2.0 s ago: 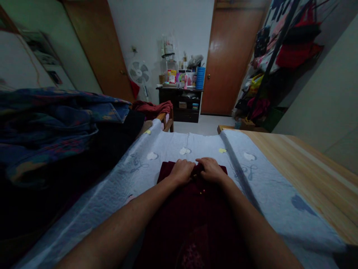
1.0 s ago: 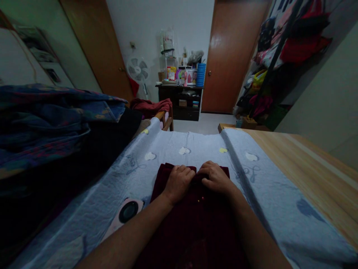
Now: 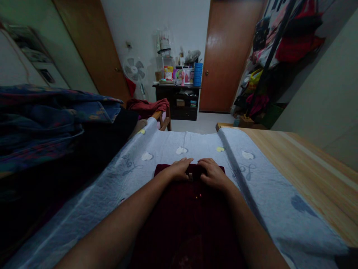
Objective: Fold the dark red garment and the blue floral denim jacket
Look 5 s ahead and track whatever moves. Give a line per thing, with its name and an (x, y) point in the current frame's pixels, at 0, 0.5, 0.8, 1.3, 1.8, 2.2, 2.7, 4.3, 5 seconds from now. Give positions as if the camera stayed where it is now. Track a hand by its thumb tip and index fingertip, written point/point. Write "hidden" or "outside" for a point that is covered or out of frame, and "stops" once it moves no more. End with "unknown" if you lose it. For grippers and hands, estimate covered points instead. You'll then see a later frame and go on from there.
left hand: (189, 180)/(193, 161) (191, 178)/(192, 175) (192, 175)/(195, 173) (189, 176)/(192, 176) (189, 177)/(191, 175) (189, 176)/(191, 173) (189, 174)/(191, 171) (183, 170)/(174, 163) (187, 174)/(180, 164)
right hand: (203, 175)/(197, 167) (216, 160)/(215, 159) (216, 159)/(213, 162) (215, 160)/(214, 160) (215, 160)/(216, 159) (215, 160)/(216, 158) (216, 160)/(216, 158) (192, 177)/(193, 172) (198, 176)/(200, 164)

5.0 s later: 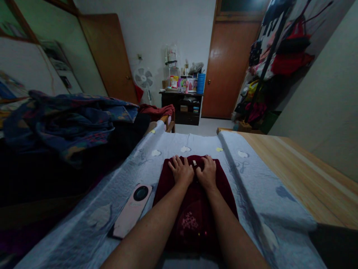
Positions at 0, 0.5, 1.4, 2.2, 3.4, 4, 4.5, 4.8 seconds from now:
left hand: (190, 166)/(184, 158) (194, 166)/(192, 159) (206, 179)/(202, 165) (204, 179)/(205, 167) (203, 177)/(204, 167) (202, 177)/(204, 167) (203, 175)/(203, 166) (200, 173)/(202, 165)
right hand: (200, 167)/(202, 158) (202, 168)/(203, 161) (203, 160)/(205, 160) (211, 164)/(208, 161) (209, 189)/(208, 179) (212, 193)/(211, 184) (206, 162)/(204, 161) (206, 166)/(203, 164)

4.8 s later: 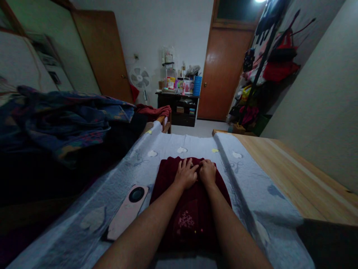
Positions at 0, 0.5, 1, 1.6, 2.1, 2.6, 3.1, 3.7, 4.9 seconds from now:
left hand: (196, 174)/(198, 165) (194, 170)/(193, 163) (192, 168)/(188, 160) (192, 167)/(192, 160) (192, 169)/(193, 163) (194, 172)/(193, 163) (194, 173)/(192, 163) (194, 173)/(192, 163) (182, 166)/(179, 159)
right hand: (202, 166)/(199, 165) (200, 169)/(194, 165) (198, 168)/(194, 163) (197, 168)/(194, 161) (195, 167)/(193, 162) (195, 163)/(197, 160) (198, 159)/(200, 160) (206, 153)/(204, 156) (197, 171)/(198, 164)

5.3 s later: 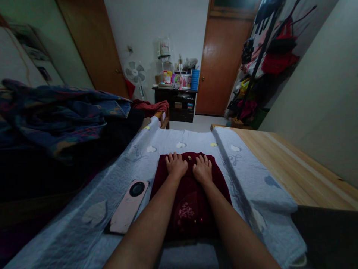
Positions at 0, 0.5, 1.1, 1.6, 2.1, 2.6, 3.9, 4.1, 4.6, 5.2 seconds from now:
left hand: (185, 161)/(180, 156) (185, 159)/(181, 156) (184, 154)/(180, 156) (179, 154)/(178, 156) (177, 147)/(175, 150) (184, 164)/(184, 162) (187, 155)/(184, 156) (180, 153)/(180, 154) (181, 160)/(181, 154) (179, 162)/(171, 153)

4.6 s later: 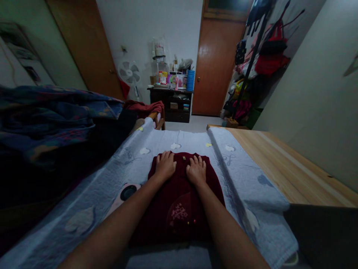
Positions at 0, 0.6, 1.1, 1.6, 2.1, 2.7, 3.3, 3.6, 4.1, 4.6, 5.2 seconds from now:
left hand: (174, 162)/(174, 155) (172, 164)/(165, 155) (167, 160)/(162, 154) (159, 159)/(158, 153) (174, 181)/(172, 170) (171, 175)/(166, 163) (167, 169)/(163, 159) (165, 165)/(160, 157) (168, 173)/(169, 163) (175, 180)/(172, 168) (172, 172)/(167, 161)

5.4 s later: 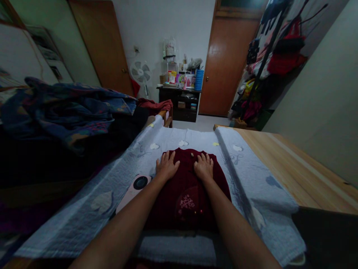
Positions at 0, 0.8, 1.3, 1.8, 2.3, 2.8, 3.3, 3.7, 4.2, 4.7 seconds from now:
left hand: (178, 161)/(174, 152) (195, 171)/(189, 161) stops
right hand: (197, 162)/(198, 156) (202, 163)/(202, 156) (205, 184)/(205, 174) (204, 192)/(199, 181) (198, 204)/(191, 194) (210, 197)/(202, 190) (201, 172)/(202, 163) (220, 169)/(225, 165) (217, 172)/(220, 173) (217, 173)/(217, 173)

